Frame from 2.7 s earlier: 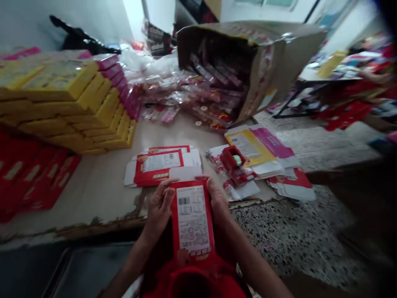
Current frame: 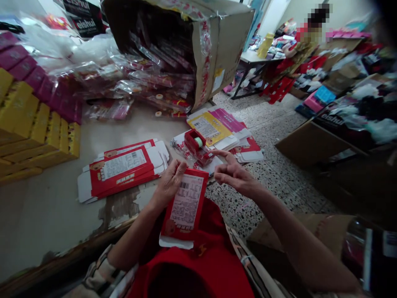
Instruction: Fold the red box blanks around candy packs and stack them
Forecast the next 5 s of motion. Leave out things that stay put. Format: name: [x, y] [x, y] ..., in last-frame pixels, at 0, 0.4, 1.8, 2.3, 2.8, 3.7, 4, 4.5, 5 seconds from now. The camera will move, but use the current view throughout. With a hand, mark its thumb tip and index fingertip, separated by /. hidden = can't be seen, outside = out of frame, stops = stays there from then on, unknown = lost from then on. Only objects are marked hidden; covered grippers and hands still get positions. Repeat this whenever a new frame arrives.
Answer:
red cardboard box: [185, 205] [186, 212] outside [75, 236] hidden hidden [102, 192] [101, 197] [98, 203]
clear plastic candy pack: hidden hidden [65, 110] outside [87, 124] [88, 162] [88, 171] [94, 182] hidden
left hand: [189, 163]/[186, 173] [198, 175]/[189, 174] [1, 220]/[24, 183] [31, 248]/[102, 199] unknown
right hand: [215, 174]/[211, 154] [194, 174]/[179, 168] [72, 127]/[88, 127] [6, 172]/[27, 157] [97, 162]/[100, 149] [107, 167]/[111, 158] [109, 172]/[115, 148] [118, 176]/[112, 176] [114, 183]/[88, 177]

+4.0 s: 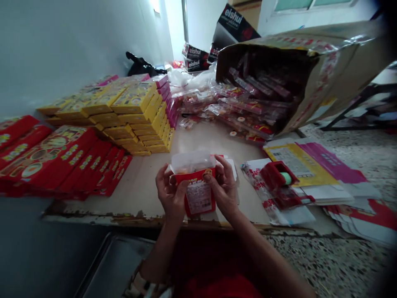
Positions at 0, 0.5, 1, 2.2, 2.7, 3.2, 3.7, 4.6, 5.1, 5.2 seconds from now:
red cardboard box: [196, 189] [197, 193] [200, 201] [220, 238] [254, 266] [268, 268] [271, 269] [152, 242] outside outside
clear plastic candy pack: [192, 169] [196, 180] hidden hidden hidden hidden hidden hidden hidden hidden
left hand: [187, 179]/[169, 164] [182, 189]/[183, 183] [188, 190]/[187, 187] [210, 196]/[207, 191] [242, 214]/[234, 219] [260, 217]/[252, 217] [292, 214]/[284, 229] [159, 233]/[169, 210] outside/[1, 157] outside
right hand: [205, 175]/[213, 157] [212, 182]/[208, 180] [214, 188]/[204, 177] [300, 179]/[289, 160] [302, 190]/[303, 195] [312, 207]/[311, 215] [332, 242]/[316, 207] unknown

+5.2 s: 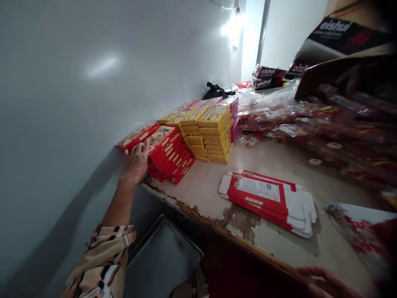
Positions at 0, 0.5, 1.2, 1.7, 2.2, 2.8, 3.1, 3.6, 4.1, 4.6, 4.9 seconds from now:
red cardboard box: [136, 137] [217, 141] stops
red cardboard box: [258, 193] [258, 193] [271, 215] [277, 236] [289, 226] [262, 224] [261, 227] [267, 223] [303, 265] [299, 295] [303, 289]
left hand: [146, 155]/[150, 141] [241, 177]/[243, 163] [286, 217]/[279, 216] [278, 239]/[279, 235] unknown

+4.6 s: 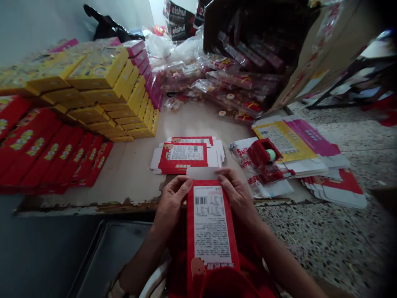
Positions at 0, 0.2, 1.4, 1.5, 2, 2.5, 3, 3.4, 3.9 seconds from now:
red cardboard box: [211, 228] [211, 223] [206, 183] [214, 204] [226, 211] [235, 221] [232, 231] [147, 207] hidden
left hand: [192, 181]/[190, 180] [197, 178]/[197, 171] [202, 150]/[188, 152] [207, 159]/[194, 160] [234, 184]/[223, 181] [263, 184]/[250, 186] [272, 219]/[255, 198] [159, 223]/[152, 186] unknown
right hand: [219, 176]/[213, 172] [220, 176]/[216, 170] [292, 160]/[291, 159] [285, 166]/[282, 170] [303, 183]/[301, 189] [303, 199]/[300, 185] [266, 203]/[253, 185] [219, 181]/[218, 171] [183, 108]/[175, 103]

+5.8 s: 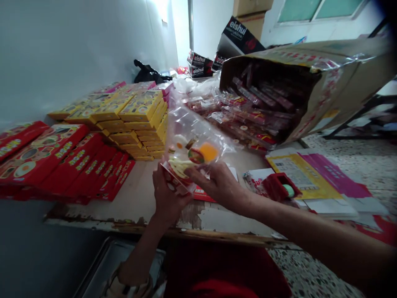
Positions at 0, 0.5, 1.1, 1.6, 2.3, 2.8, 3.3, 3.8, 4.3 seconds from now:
red cardboard box: hidden [175, 183] [166, 202] [197, 198] [198, 205] [208, 215] [207, 215] [237, 250] [262, 273]
clear plastic candy pack: [194, 147] [181, 157] [167, 182] [196, 181] hidden hidden hidden hidden hidden
right hand: [186, 169]/[189, 180] [193, 139]/[187, 140] [183, 179]/[180, 174] [212, 188]/[212, 175] [214, 194]/[203, 184] [217, 195]/[209, 186] [227, 214]/[212, 207] [310, 199]/[308, 197] [323, 213]/[324, 217]

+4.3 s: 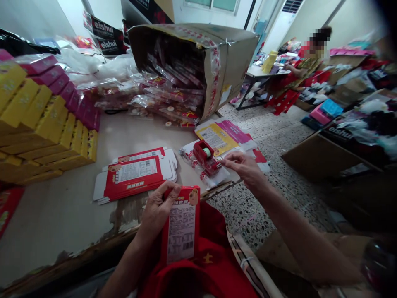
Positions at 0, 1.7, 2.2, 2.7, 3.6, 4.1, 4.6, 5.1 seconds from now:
red cardboard box: [182, 226] hidden hidden hidden hidden outside stops
red cardboard box: [133, 175] [133, 175] [133, 175] [133, 175] [133, 175] [138, 178] [133, 171] [154, 199]

